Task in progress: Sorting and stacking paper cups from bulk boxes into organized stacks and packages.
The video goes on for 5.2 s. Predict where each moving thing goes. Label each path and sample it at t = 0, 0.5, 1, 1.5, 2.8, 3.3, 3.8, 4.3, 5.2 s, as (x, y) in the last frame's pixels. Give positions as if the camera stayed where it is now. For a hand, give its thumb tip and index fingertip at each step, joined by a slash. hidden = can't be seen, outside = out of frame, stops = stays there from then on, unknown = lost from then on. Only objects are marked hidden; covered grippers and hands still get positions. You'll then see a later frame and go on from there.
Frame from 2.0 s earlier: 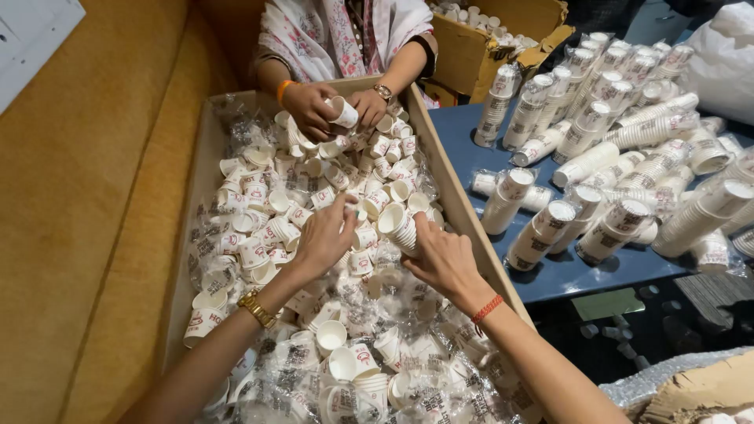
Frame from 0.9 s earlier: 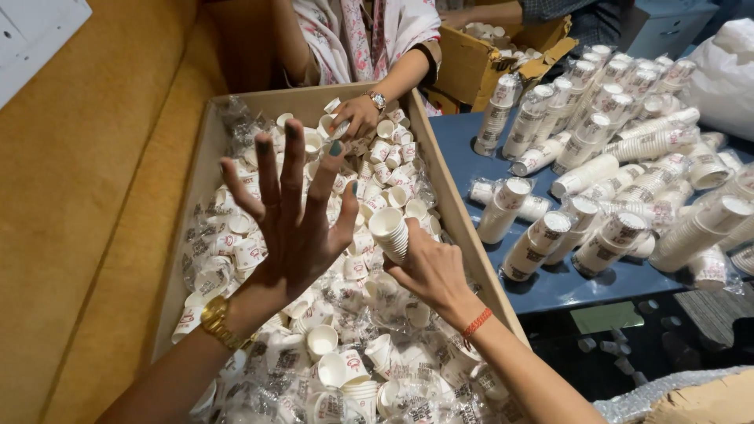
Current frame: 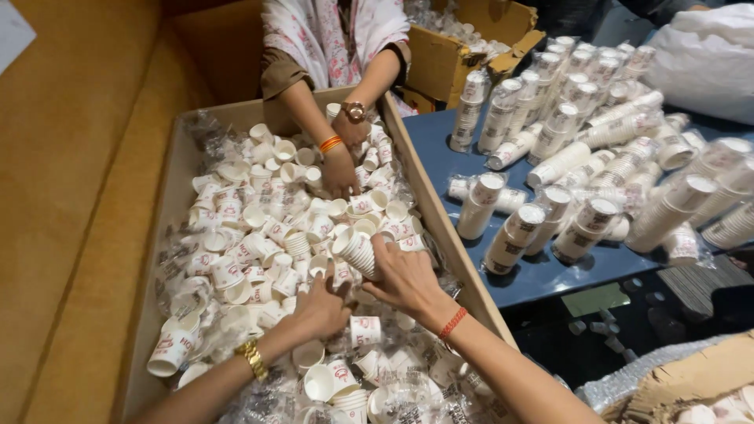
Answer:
stack of white paper cups: (357, 251) (358, 247) (360, 245) (367, 248) (322, 231) (312, 238) (318, 245) (322, 242) (324, 239)
white paper cup: hidden (285, 247) (305, 242) (356, 240) hidden hidden hidden hidden hidden
short stack of paper cups: hidden hidden hidden hidden hidden hidden (394, 252) (401, 247) (381, 228)
left hand: (340, 317)/(340, 280) (294, 270)/(295, 243) (323, 248)/(303, 239) (347, 243)/(353, 225) (310, 217)/(329, 224) (300, 222)/(314, 227) (306, 223)/(318, 231) (316, 223)/(321, 235) (317, 218)/(327, 223)
right hand: (363, 287)/(380, 245) (368, 283)/(385, 237) (368, 279)/(387, 246) (373, 283)/(390, 249) (356, 274)/(382, 244) (404, 280)/(401, 253) (405, 284)/(407, 286) (403, 268)/(408, 243) (377, 245)/(398, 217)

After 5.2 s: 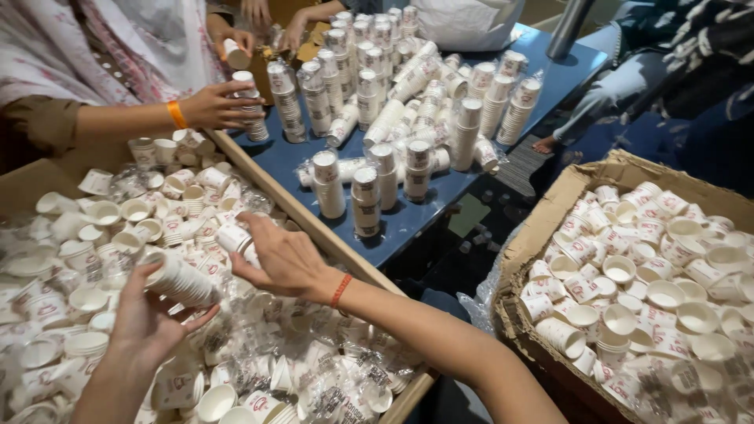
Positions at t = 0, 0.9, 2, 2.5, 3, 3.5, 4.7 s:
stack of white paper cups: (180, 280) (217, 277) (233, 218) (372, 185) hidden hidden (372, 192)
short stack of paper cups: (237, 241) (241, 269) hidden hidden hidden hidden hidden
wrapped stack of paper cups: (329, 184) (329, 184) (329, 184) (329, 184) (297, 174) stops
wrapped stack of paper cups: (366, 201) (366, 201) (366, 201) (366, 201) (355, 121) (373, 138) (373, 138)
left hand: (156, 262)/(178, 263) (224, 276)/(211, 267) (233, 263)/(198, 211) (374, 190)/(365, 161) (373, 154)/(367, 131) (379, 161)/(369, 147) (238, 247)/(242, 251)
right hand: (235, 260)/(246, 223) (211, 296)/(219, 237) (252, 249)/(245, 193) (375, 215)/(359, 188) (367, 184)/(373, 158) (363, 213)/(375, 173) (261, 294)/(259, 248)

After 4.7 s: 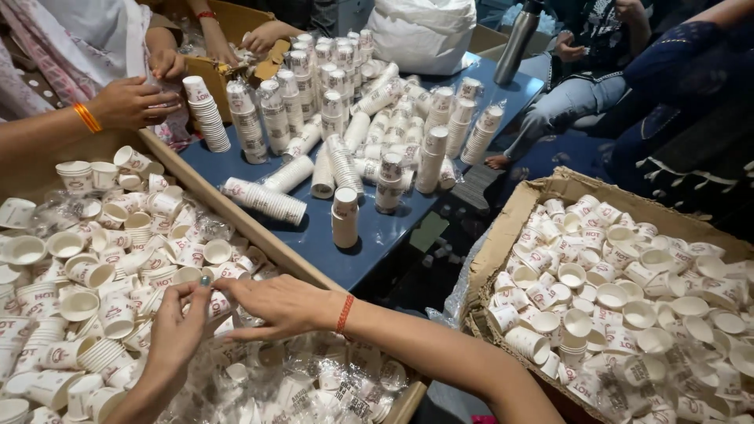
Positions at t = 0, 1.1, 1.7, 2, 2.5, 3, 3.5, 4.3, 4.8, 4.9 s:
clear printed plastic sleeve: hidden hidden hidden (240, 339) (219, 284) (247, 278) (145, 248) (302, 265) (378, 236) (391, 243)
white paper cup: (216, 306) (358, 158) (331, 206) (336, 204) (336, 204) (336, 204) (336, 204) hidden hidden hidden
left hand: (201, 285)/(204, 289) (184, 299)/(192, 267) (167, 311)/(184, 270) (210, 335)/(221, 309) (239, 331)/(206, 279) (194, 298)/(195, 280) (131, 264)/(151, 250) (335, 190)/(350, 184) (352, 191)/(361, 203) (365, 198)/(366, 202)
right hand: (233, 334)/(227, 285) (345, 168)/(369, 145) (311, 218)/(331, 179) (288, 305)/(270, 295) (218, 318)/(228, 297) (262, 266)/(273, 252) (277, 297)/(246, 271) (363, 188)/(348, 195) (372, 175)/(358, 188) (385, 163)/(372, 177)

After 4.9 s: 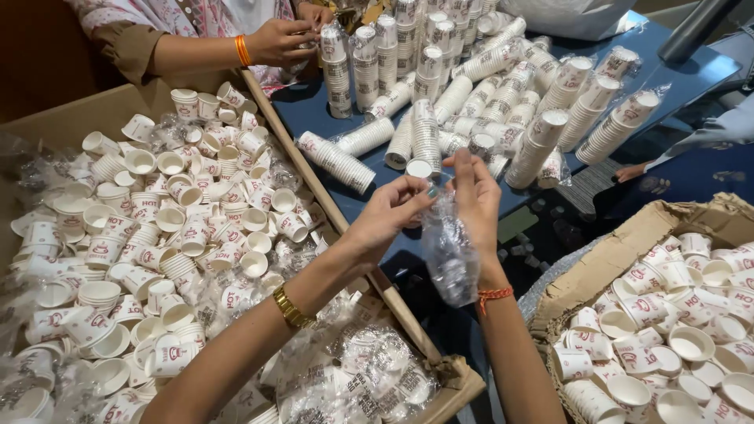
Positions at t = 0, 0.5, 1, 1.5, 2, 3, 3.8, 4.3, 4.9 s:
stack of white paper cups: (418, 179) (418, 179) (418, 179) (418, 179) (418, 179) (414, 202) (340, 213) (244, 256) (278, 243)
clear printed plastic sleeve: (449, 250) (484, 111) (419, 98) (393, 118) (412, 136) (415, 184) (336, 205) (242, 253) (279, 238)
left hand: (430, 190)/(431, 194) (402, 147)/(416, 153) (392, 138)/(404, 143) (408, 152)/(421, 153) (404, 166)/(408, 158) (393, 214)/(395, 213) (329, 264)/(314, 218) (230, 265)/(223, 266) (257, 286)/(250, 277)
right hand: (464, 154)/(444, 167) (453, 164)/(459, 150) (431, 162)/(423, 152) (429, 155)/(423, 140) (436, 168)/(442, 158) (425, 234)/(428, 210) (349, 222)/(365, 193) (256, 273)/(245, 233) (289, 271)/(292, 236)

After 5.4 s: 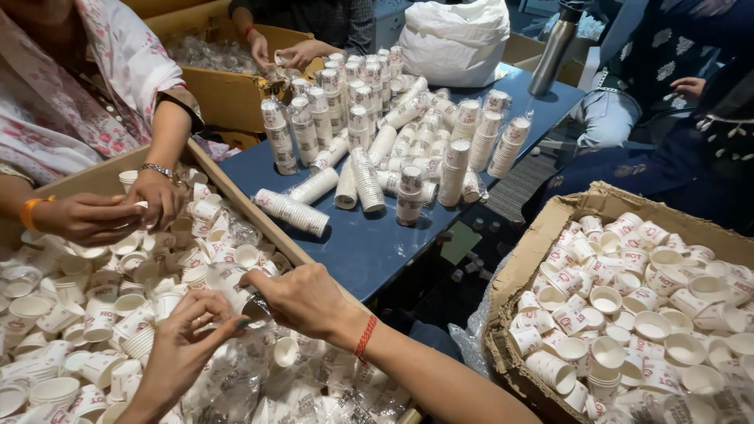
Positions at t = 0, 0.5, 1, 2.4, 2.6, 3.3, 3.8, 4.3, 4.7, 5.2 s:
stack of white paper cups: (239, 291) (246, 286) (244, 289) (258, 322) (234, 325) (203, 327) (223, 312) (227, 311) (222, 314) (232, 322)
clear printed plastic sleeve: (237, 289) (243, 281) (241, 285) (258, 321) (235, 324) (203, 326) (222, 311) (226, 310) (221, 313) (231, 321)
left hand: (233, 323)/(227, 325) (238, 329)/(224, 315) (237, 321)/(231, 321) (259, 341)/(258, 300) (236, 331)/(239, 299) (202, 320)/(207, 299) (208, 319)/(208, 289) (210, 332)/(221, 293) (198, 323)/(206, 292) (234, 354)/(228, 290)
right hand: (247, 309)/(251, 281) (261, 296)/(250, 281) (256, 300)/(252, 279) (268, 308)/(272, 306) (254, 334)/(252, 316) (227, 348)/(209, 339) (222, 348)/(202, 312) (230, 339)/(205, 321) (236, 328)/(205, 304) (227, 340)/(220, 307)

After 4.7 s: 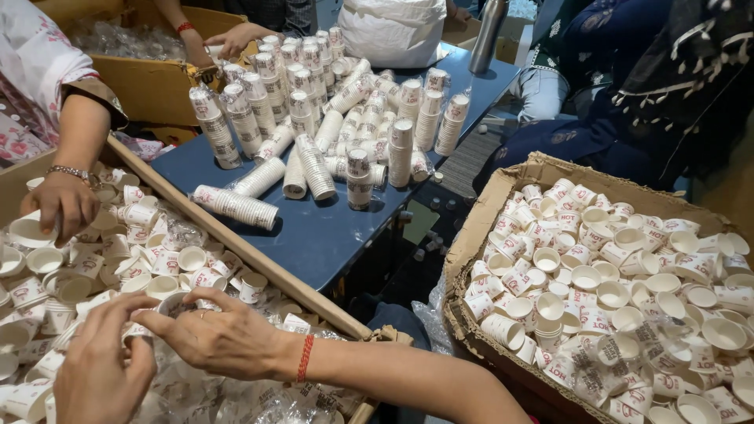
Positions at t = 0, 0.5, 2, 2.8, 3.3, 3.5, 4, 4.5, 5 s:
stack of white paper cups: (159, 318) (171, 325) (172, 336) (141, 313) (136, 307) (177, 316) (174, 265) (353, 199) (345, 183)
clear printed plastic sleeve: (159, 318) (171, 325) (172, 336) (135, 310) (136, 307) (176, 316) (174, 265) (352, 197) (345, 180)
left hand: (135, 332)/(141, 299) (180, 360)/(166, 295) (171, 372)/(150, 300) (138, 313)/(111, 282) (85, 308)/(117, 300) (137, 315)/(166, 318) (178, 315)/(205, 308) (213, 403)/(216, 359) (252, 395)/(249, 381)
right hand: (177, 331)/(138, 310) (166, 344)/(154, 310) (170, 359)/(152, 314) (165, 352)/(157, 290) (160, 334)/(184, 263) (164, 348)/(184, 264) (200, 306)/(204, 249) (343, 228)/(367, 199) (334, 220)/(363, 190)

